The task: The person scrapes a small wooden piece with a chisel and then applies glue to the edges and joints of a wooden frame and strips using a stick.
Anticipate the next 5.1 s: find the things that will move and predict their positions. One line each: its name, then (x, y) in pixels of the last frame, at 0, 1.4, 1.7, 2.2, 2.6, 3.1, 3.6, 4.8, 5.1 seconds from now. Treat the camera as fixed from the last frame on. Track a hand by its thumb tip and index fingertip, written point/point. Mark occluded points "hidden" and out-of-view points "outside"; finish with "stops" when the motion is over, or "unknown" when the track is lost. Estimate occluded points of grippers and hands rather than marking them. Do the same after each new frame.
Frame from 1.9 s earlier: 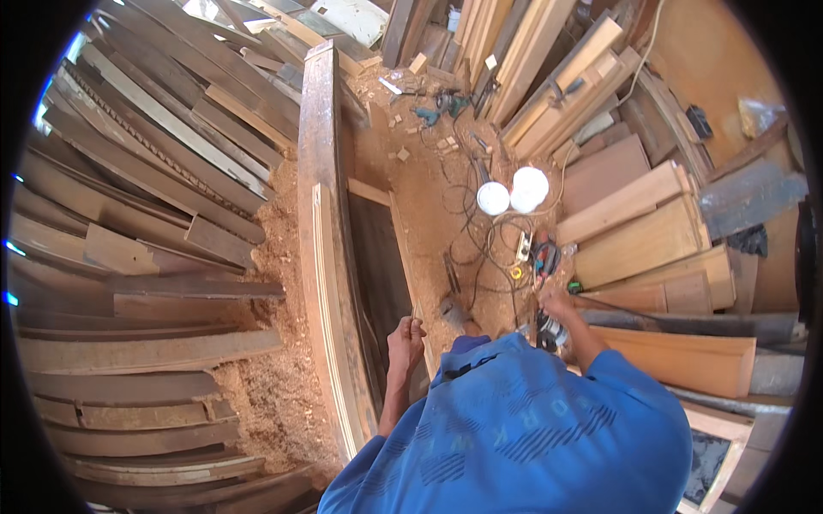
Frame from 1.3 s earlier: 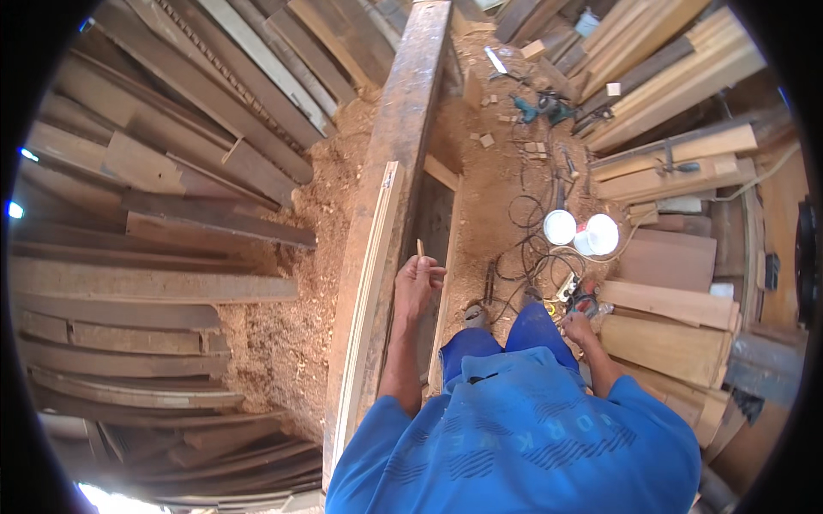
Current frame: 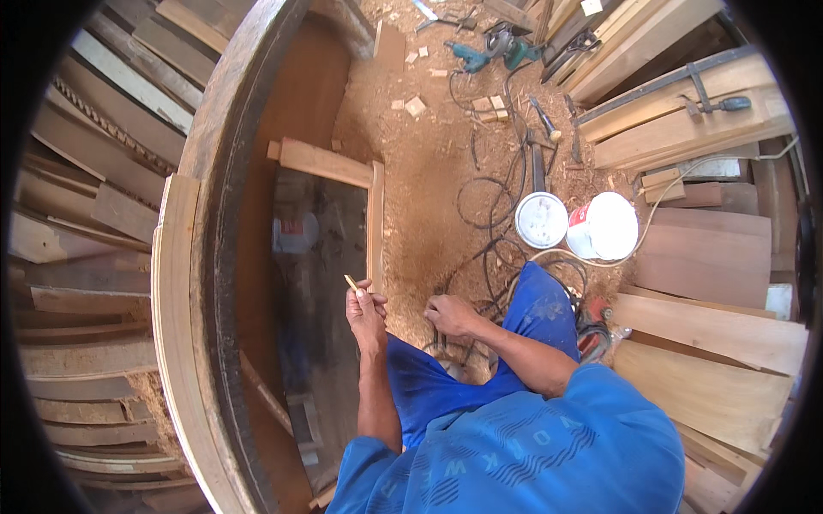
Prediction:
small thin wooden stick: (356, 289) (411, 272) (408, 273) (384, 190) (336, 240) (316, 274) (331, 283) (345, 289) (335, 281)
chisel with dark handle: (545, 121) (538, 112) (536, 120) (446, 132) (352, 264) (332, 371) (331, 381) (344, 348) (326, 391)
left hand: (362, 287)/(372, 282) (411, 275)/(416, 282) (408, 277)/(413, 285) (387, 197)/(399, 201) (342, 250)/(354, 246) (325, 288)/(339, 283) (341, 306)/(348, 291) (352, 300)/(363, 298) (342, 302)/(347, 288)
right hand: (427, 312)/(434, 313) (549, 144)/(564, 134) (541, 154)/(552, 153) (453, 169)/(452, 174) (381, 244)/(362, 248) (348, 319)/(342, 331) (362, 329)/(360, 340) (366, 268)/(354, 269) (350, 321)/(351, 334)

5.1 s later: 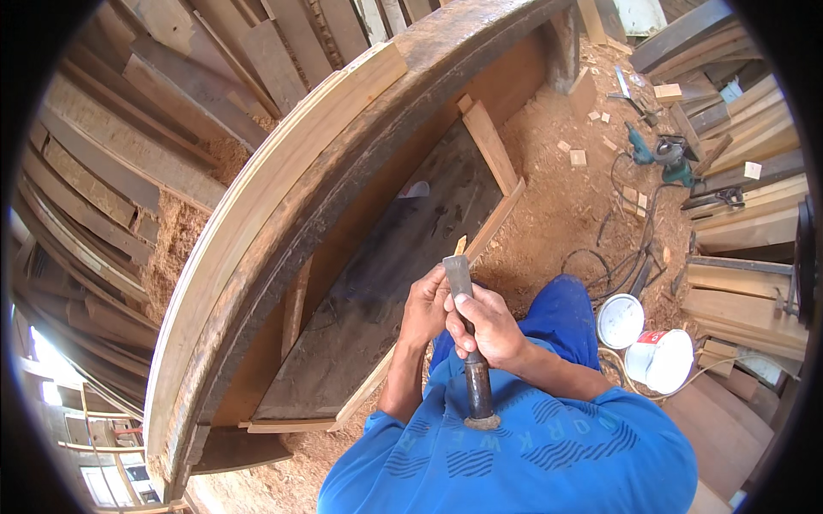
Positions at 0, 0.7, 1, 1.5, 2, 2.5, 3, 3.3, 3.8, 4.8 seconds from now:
small thin wooden stick: (459, 249) (446, 249) (449, 314) (449, 258) (462, 311) (470, 272) (488, 282) (487, 276) (530, 239) (692, 369)
chisel with dark handle: (471, 341) (464, 343) (503, 329) (481, 324) (499, 322) (507, 286) (542, 299) (648, 265) (674, 250) (674, 250)
left hand: (453, 273)/(464, 263) (442, 272)/(451, 263) (449, 325)/(459, 312) (452, 273)/(456, 253) (464, 318)/(473, 300) (464, 283)/(476, 275) (486, 290)/(492, 290) (490, 270)/(493, 270) (525, 228)/(522, 229) (431, 228)/(433, 223)
right hand: (461, 294)/(449, 305) (445, 297)/(439, 312) (503, 288)/(492, 306) (479, 271)/(466, 279) (497, 280)/(487, 296) (493, 248)/(487, 256) (536, 260)/(537, 269) (643, 261)/(645, 263) (568, 238)/(560, 236) (694, 379)/(693, 375)

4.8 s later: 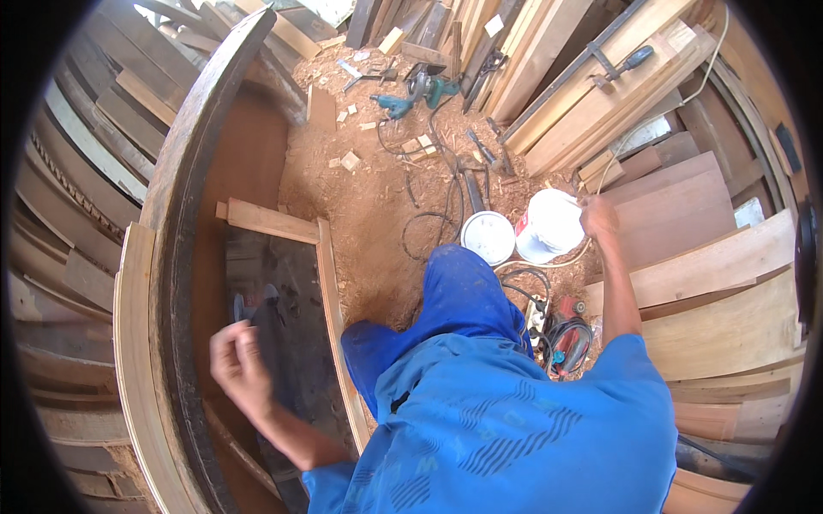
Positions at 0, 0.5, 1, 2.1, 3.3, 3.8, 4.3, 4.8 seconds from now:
small thin wooden stick: (579, 204) (548, 215) (544, 224) (197, 191) (170, 258) (171, 236) (179, 240) (177, 243)
long grooved wooden strip with mortises: (139, 385) (129, 387) (129, 383) (174, 430) (175, 440) stops
left hand: (244, 331)/(243, 326) (149, 412)/(121, 392) (150, 414)/(118, 410) (188, 433)/(165, 430) (186, 434)/(163, 433) stops
right hand: (588, 208)/(585, 206) (554, 222)/(554, 220) (551, 225)/(549, 225) (216, 168)/(219, 170) (180, 242)/(179, 240) (185, 206)/(188, 204) (198, 225)/(195, 223) (195, 229)/(194, 225)

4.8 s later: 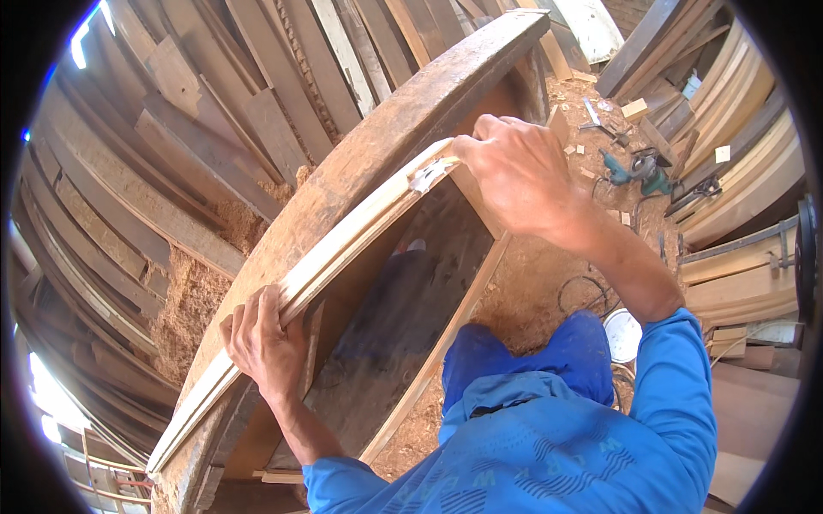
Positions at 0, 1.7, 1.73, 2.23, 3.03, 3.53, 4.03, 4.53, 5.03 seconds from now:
small thin wooden stick: (449, 161) (454, 136) (453, 137) (428, 161) (431, 154) (417, 207) (418, 191) (429, 175) (430, 190)
left hand: (293, 307)/(275, 292) (284, 313)/(258, 292) (285, 313)/(258, 292) (288, 313)/(261, 296) (285, 310)/(262, 293) (284, 306)/(258, 290) stops
right hand: (476, 164)/(473, 159) (482, 123)/(480, 127) (479, 126)/(477, 128) (463, 158)/(456, 154) (462, 148)/(460, 149) (450, 217)/(442, 206) (441, 205)/(434, 192) (450, 197)/(442, 180) (456, 199)/(450, 191)

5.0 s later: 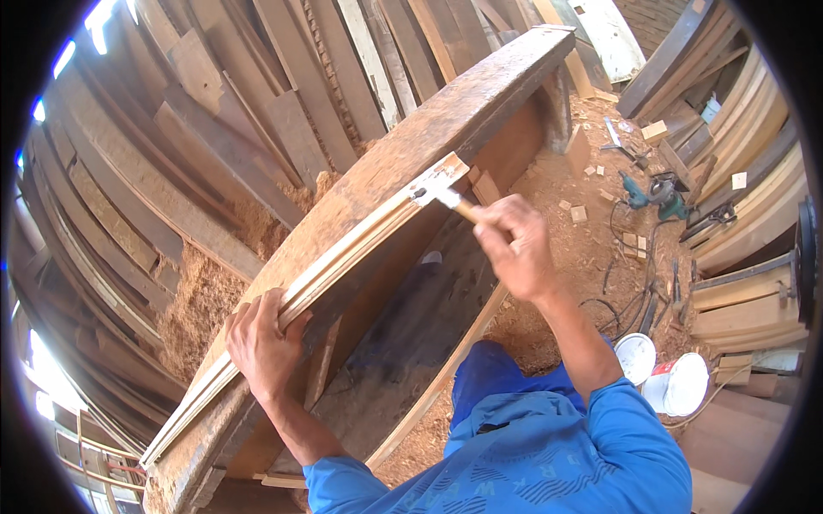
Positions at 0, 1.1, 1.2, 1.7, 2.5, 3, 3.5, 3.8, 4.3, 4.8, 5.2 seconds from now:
small thin wooden stick: (463, 208) (461, 175) (467, 173) (443, 173) (469, 181) (439, 187) (450, 175) (447, 201) (473, 202) (481, 186) (498, 223)
long grooved wooden strip with mortises: (289, 302) (292, 306) (292, 307) (288, 307) (295, 307) (288, 312) (281, 310) (283, 304) (283, 304) (285, 304) (326, 279)
left hand: (307, 317)/(279, 294) (304, 316)/(282, 299) (305, 317)/(282, 299) (306, 316)/(281, 298) (296, 324)/(282, 303) (298, 323)/(283, 303) (301, 319)/(276, 297) (303, 316)/(274, 294) (302, 320)/(272, 296) (303, 316)/(274, 292) (342, 294)/(317, 272)
right hand: (488, 219)/(482, 211) (487, 174)/(473, 167) (494, 169)/(482, 165) (474, 163)/(472, 166) (490, 183)/(482, 177) (475, 183)/(474, 188) (484, 173)/(477, 171) (482, 205)/(478, 200) (506, 208)/(503, 203) (502, 203)/(499, 199) (478, 245)/(482, 261)

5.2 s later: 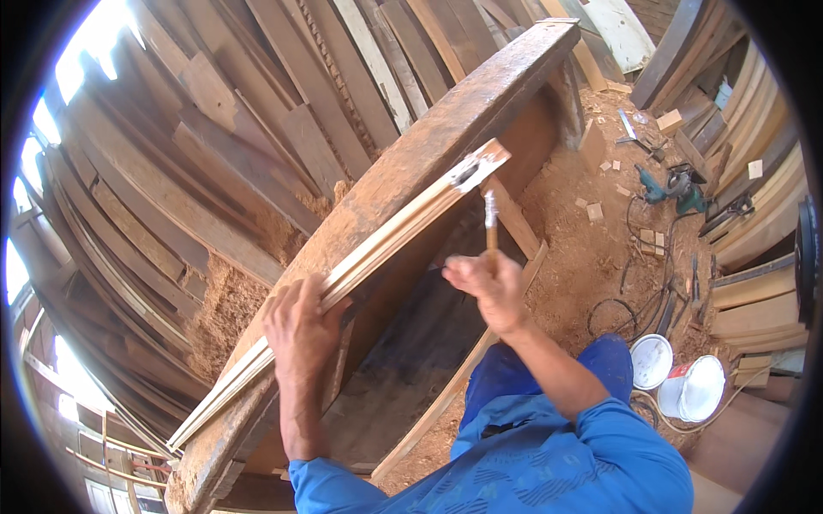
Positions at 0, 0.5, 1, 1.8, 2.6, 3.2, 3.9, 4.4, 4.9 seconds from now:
small thin wooden stick: (491, 231) (525, 176) (601, 108) (553, 110) (738, 328) (689, 383) (717, 385) (628, 328) (566, 331)
long grooved wooden strip with mortises: (329, 290) (388, 244) (420, 235) (512, 204) (589, 272) (601, 277) (594, 266) (588, 270) (580, 271)
left hand: (344, 303)/(320, 284) (417, 247)/(397, 217) (315, 374)/(307, 307) (460, 432)/(480, 386) (562, 314)/(567, 336) (551, 336)/(568, 367) (538, 332)/(552, 354) (542, 327)/(554, 345) (537, 331)/(551, 334)
right hand: (471, 254)/(477, 269) (478, 180)/(474, 177) (577, 109)/(569, 98) (521, 125)/(524, 141) (737, 340)/(732, 346) (692, 387)/(691, 389) (717, 395)/(717, 390) (657, 323)/(655, 320) (586, 326)/(584, 321)

